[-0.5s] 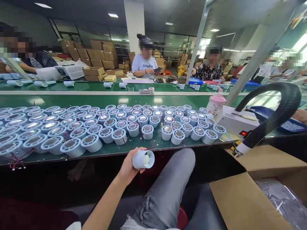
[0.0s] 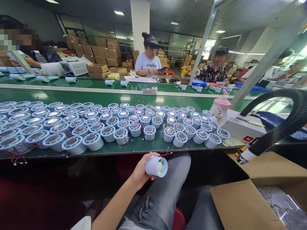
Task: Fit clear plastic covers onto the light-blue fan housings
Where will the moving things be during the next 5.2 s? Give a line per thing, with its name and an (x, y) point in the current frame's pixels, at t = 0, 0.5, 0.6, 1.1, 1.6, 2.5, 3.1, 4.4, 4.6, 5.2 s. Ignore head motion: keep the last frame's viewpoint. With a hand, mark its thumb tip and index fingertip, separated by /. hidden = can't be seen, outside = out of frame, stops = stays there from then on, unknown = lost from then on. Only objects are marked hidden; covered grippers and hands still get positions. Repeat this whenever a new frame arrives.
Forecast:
light-blue fan housing: (156, 166) (170, 167) (174, 168) (188, 169) (196, 172) (230, 166) (230, 158) (230, 172) (226, 184) (202, 195)
clear plastic cover: hidden hidden (197, 174) (192, 173) (203, 174) (236, 172) (237, 164) (237, 178) (235, 191) (212, 204)
left hand: (154, 152)/(160, 158) (171, 154)/(174, 160) (179, 162)/(180, 163) (193, 188)/(196, 165) (198, 178)/(200, 160) (234, 163)/(232, 159) (233, 155)/(231, 152) (227, 178)/(228, 162) (220, 198)/(230, 173) (194, 211)/(213, 182)

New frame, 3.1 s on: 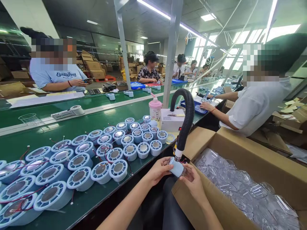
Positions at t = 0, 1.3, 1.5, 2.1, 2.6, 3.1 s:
light-blue fan housing: (176, 167) (178, 199) outside outside outside outside
clear plastic cover: (181, 171) (182, 194) (180, 228) outside outside (213, 228)
left hand: (175, 167)/(175, 159) (174, 207)/(173, 179) outside/(173, 203) outside outside outside/(95, 225)
right hand: (180, 176)/(183, 166) (184, 210)/(184, 191) outside/(183, 221) outside outside (215, 225)/(214, 216)

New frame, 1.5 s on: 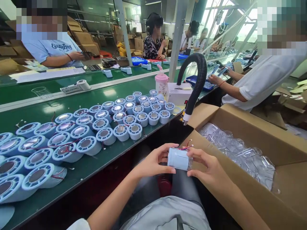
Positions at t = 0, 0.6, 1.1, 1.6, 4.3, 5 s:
light-blue fan housing: (178, 158) (147, 200) (137, 196) (97, 176) outside outside
light-blue fan housing: (44, 176) (44, 176) (44, 176) (44, 176) (44, 176) (65, 202)
clear plastic cover: (184, 160) (170, 190) (162, 188) (205, 170) hidden (166, 175)
left hand: (176, 175)/(179, 147) (157, 213)/(166, 170) (147, 208)/(157, 168) (108, 166)/(120, 162) outside (40, 200)/(70, 187)
right hand: (187, 173)/(186, 157) (175, 203)/(172, 179) (163, 201)/(163, 176) (207, 167)/(206, 164) unknown

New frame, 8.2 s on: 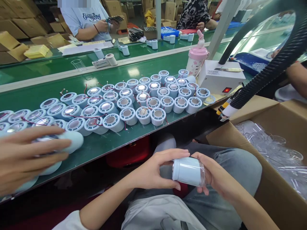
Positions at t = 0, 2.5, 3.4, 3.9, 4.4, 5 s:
light-blue fan housing: (187, 171) (104, 68) (120, 78) stops
light-blue fan housing: (113, 122) (113, 122) (109, 129) (113, 138) (146, 159) (188, 152)
clear plastic cover: (195, 172) (106, 71) (121, 80) stops
left hand: (181, 195)/(190, 156) (109, 54)/(105, 53) (110, 135)/(111, 128) (118, 138)/(103, 132) (138, 140)/(153, 152) (201, 165)/(197, 144)

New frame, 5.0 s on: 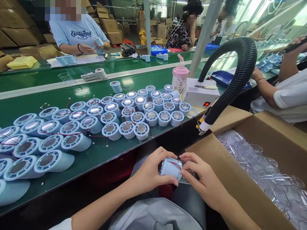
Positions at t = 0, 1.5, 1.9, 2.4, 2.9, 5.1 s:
light-blue fan housing: (171, 169) (177, 177) (178, 176) (177, 176) (176, 174) (105, 91)
clear plastic cover: (180, 173) (185, 178) (185, 177) (185, 178) (183, 175) (106, 94)
left hand: (180, 185)/(179, 161) (176, 203)/(183, 160) (175, 204)/(183, 161) (175, 202)/(183, 161) (176, 193)/(179, 161) (106, 109)/(96, 113)
right hand: (182, 171)/(181, 180) (188, 189)/(185, 166) (190, 177)/(185, 165) (189, 161)/(184, 172) (191, 168)/(177, 163) unknown

